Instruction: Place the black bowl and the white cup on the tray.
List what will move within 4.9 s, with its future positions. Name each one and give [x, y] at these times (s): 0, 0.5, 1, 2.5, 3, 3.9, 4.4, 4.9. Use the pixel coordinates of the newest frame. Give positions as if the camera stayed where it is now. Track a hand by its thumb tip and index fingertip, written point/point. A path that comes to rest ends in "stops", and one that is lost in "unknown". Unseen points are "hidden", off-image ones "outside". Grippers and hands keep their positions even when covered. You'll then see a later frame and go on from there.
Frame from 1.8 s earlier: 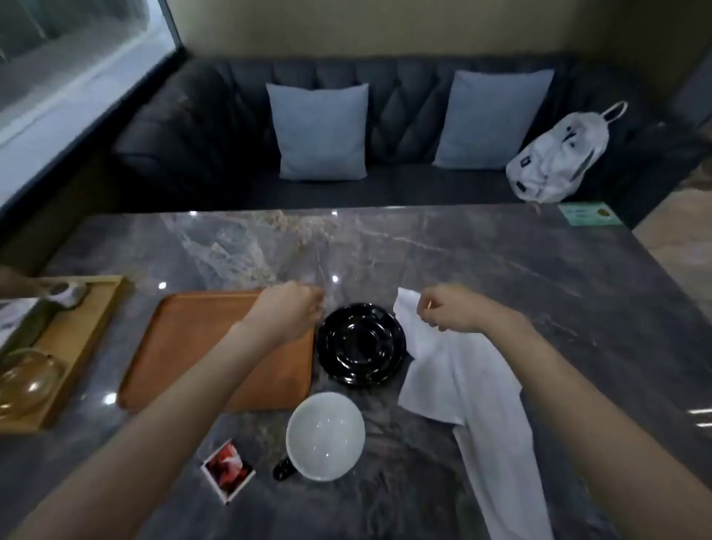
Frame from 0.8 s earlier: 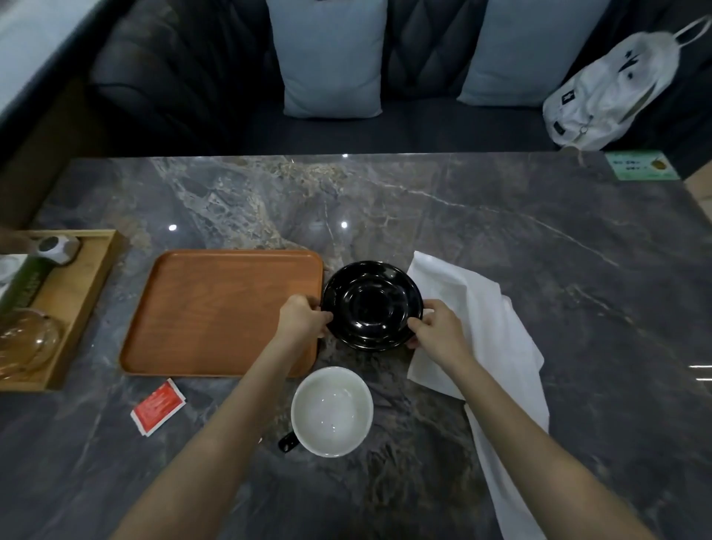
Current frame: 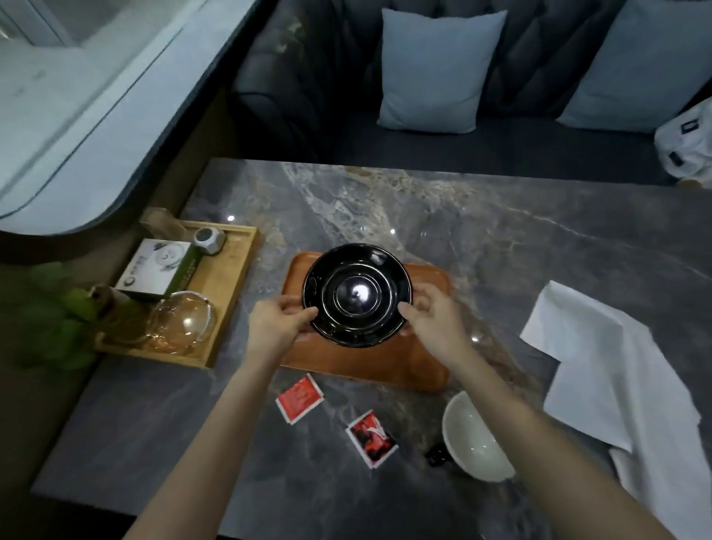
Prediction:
black saucer-like bowl: [357, 295] [315, 310] stops
black cup with white interior: [478, 439] [478, 439] [478, 439] [465, 416] [373, 326] [313, 297] [310, 295] [307, 297]
left hand: [313, 312]/[306, 306] [279, 324]/[275, 322] [280, 318]/[269, 323] [422, 444]/[421, 428] [331, 356]/[330, 343] [277, 312]/[278, 303] [279, 312]/[276, 300] [430, 338]/[416, 329]
right hand: [400, 303]/[404, 287] [352, 315]/[356, 303] [350, 311]/[358, 306] [500, 400]/[475, 387] [407, 310]/[394, 298] [336, 281]/[334, 278] [345, 289]/[342, 290] [517, 318]/[507, 309]

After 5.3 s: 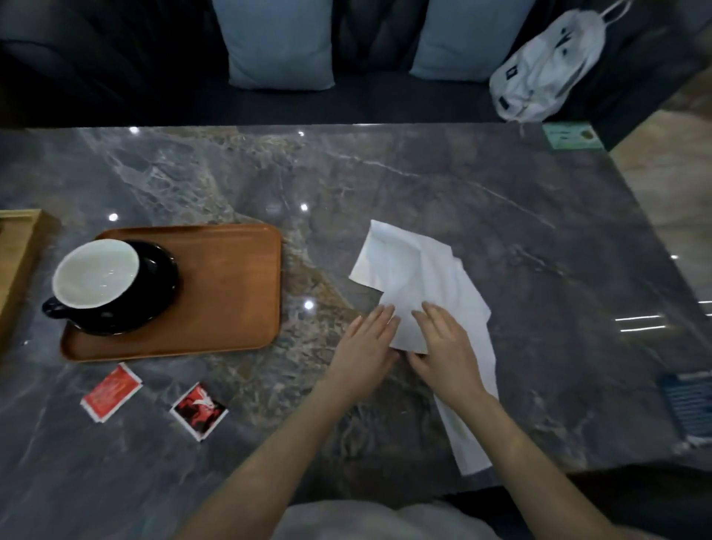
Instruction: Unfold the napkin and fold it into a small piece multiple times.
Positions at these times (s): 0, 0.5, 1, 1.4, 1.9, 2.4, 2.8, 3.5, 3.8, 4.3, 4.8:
white cloth napkin: [432, 301] [430, 302] [423, 307] [367, 252] [407, 295] [389, 348] [393, 346] [380, 335] [380, 335] [388, 332] [392, 329]
left hand: [398, 347]/[395, 315] [391, 339]/[385, 348] [390, 234]/[375, 256] [309, 143]/[326, 171] [372, 209]/[398, 226] [321, 236]/[318, 248] [365, 248]/[355, 235] [393, 278]/[380, 257] [417, 288]/[400, 268] [415, 299]/[399, 274] [409, 331]/[398, 304]
right hand: [411, 356]/[416, 319] [424, 342]/[423, 341] [429, 283]/[426, 275] [454, 247]/[447, 263] [487, 209]/[488, 239] [447, 236]/[452, 253] [424, 227]/[425, 235] [444, 238]/[450, 229] [467, 264]/[469, 257] [447, 269]/[469, 262] [447, 301]/[460, 278]

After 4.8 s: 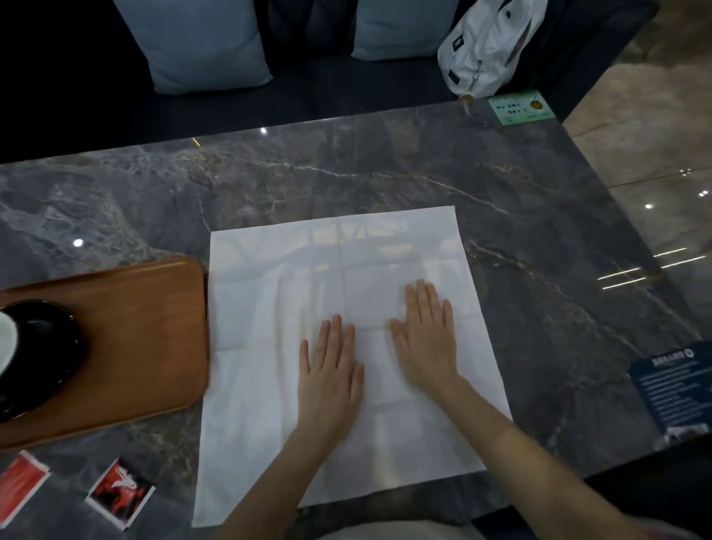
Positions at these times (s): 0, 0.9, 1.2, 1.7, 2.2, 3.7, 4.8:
white cloth napkin: [350, 347] [358, 339] [362, 335] [363, 332] [357, 368] [368, 413] [365, 400]
left hand: [356, 359]/[344, 327] [335, 338]/[331, 320] [362, 305]/[349, 285] [356, 303]/[348, 284] [317, 287]/[323, 284] [293, 506]/[302, 496] [304, 501]/[320, 483]
right hand: [396, 318]/[411, 286] [393, 292]/[390, 279] [353, 243]/[349, 214] [353, 227]/[346, 227] [372, 287]/[366, 290] [497, 420]/[484, 401] [522, 416]/[510, 386]

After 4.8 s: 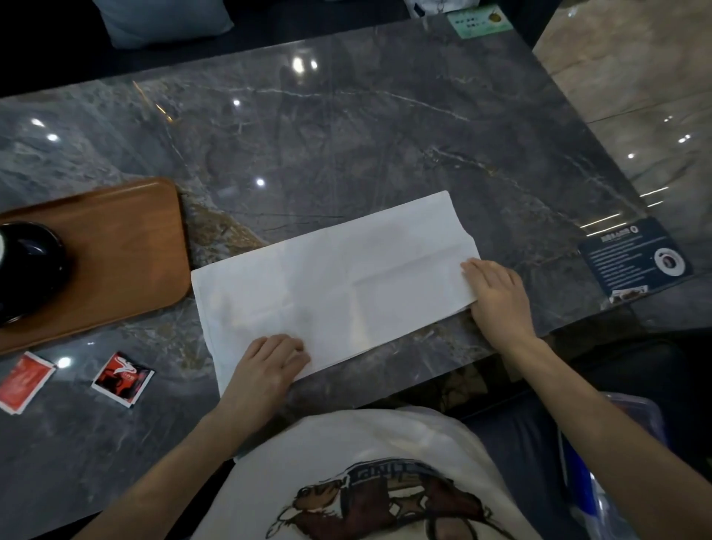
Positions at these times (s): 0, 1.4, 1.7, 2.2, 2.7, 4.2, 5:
white cloth napkin: [339, 287] [341, 296] [342, 295] [347, 290] [351, 287] [346, 269] [347, 269]
left hand: [289, 370]/[304, 359] [330, 354]/[331, 356] [326, 357]/[331, 357] [281, 364]/[292, 339] [233, 382]/[235, 361] [249, 252]/[215, 236] [277, 301]/[264, 279]
right hand: [481, 289]/[471, 267] [490, 286]/[495, 280] [413, 297]/[406, 285] [331, 310]/[333, 279] [328, 305]/[330, 273] [317, 245]/[322, 218] [318, 245]/[320, 216]

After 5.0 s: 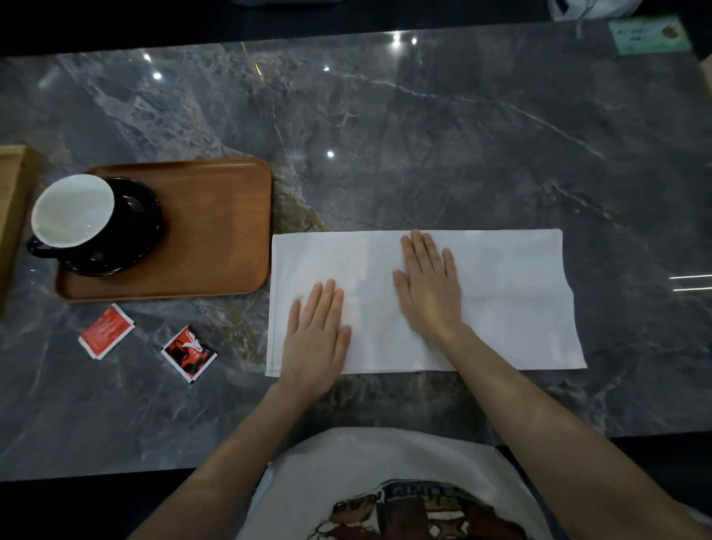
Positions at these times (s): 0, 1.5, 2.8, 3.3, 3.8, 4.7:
white cloth napkin: [425, 301] [413, 306] [397, 306] [367, 303] [352, 301] [343, 303]
left hand: [347, 319]/[336, 289] [405, 272]/[393, 236] [429, 272]/[425, 250] [361, 310]/[364, 247] [319, 315]/[322, 273] [259, 346]/[262, 345]
right hand: [400, 267]/[408, 235] [512, 312]/[535, 281] [488, 265]/[492, 252] [365, 214]/[351, 219] [312, 223]/[317, 231] [283, 230]/[288, 234]

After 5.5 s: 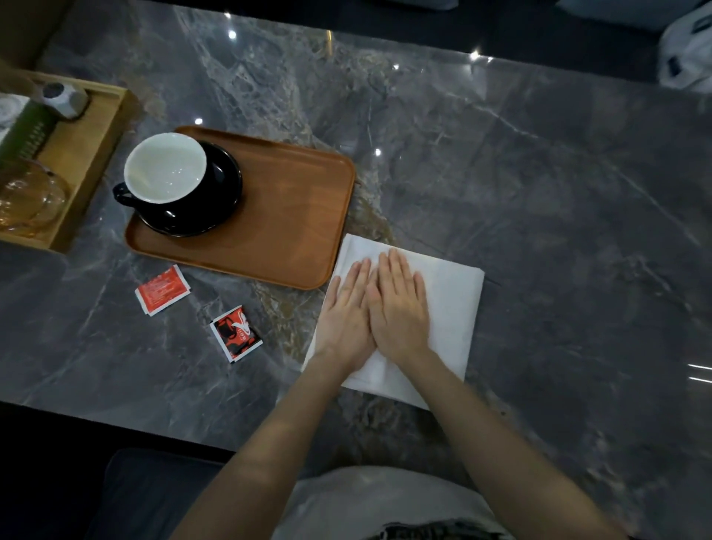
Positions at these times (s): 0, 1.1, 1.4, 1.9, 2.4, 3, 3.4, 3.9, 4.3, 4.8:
white cloth napkin: [400, 321] [398, 322] [399, 322] [399, 324] [397, 324] [399, 330] [405, 341] [399, 353] [396, 354] [399, 359]
left hand: [378, 307]/[368, 273] [432, 345]/[431, 302] [379, 347]/[373, 310] [403, 318]/[398, 281] [401, 275]/[407, 249] [386, 262]/[396, 258] [380, 286]/[406, 266] [334, 359]/[361, 334] [323, 366]/[349, 340] [376, 360]/[376, 342]
right hand: [376, 283]/[384, 260] [434, 347]/[458, 307] [431, 346]/[457, 308] [460, 310]/[471, 289] [451, 288]/[458, 258] [459, 288]/[461, 284] [480, 329]/[477, 316] [465, 398]/[445, 358] [461, 398]/[444, 360] [442, 362]/[431, 343]

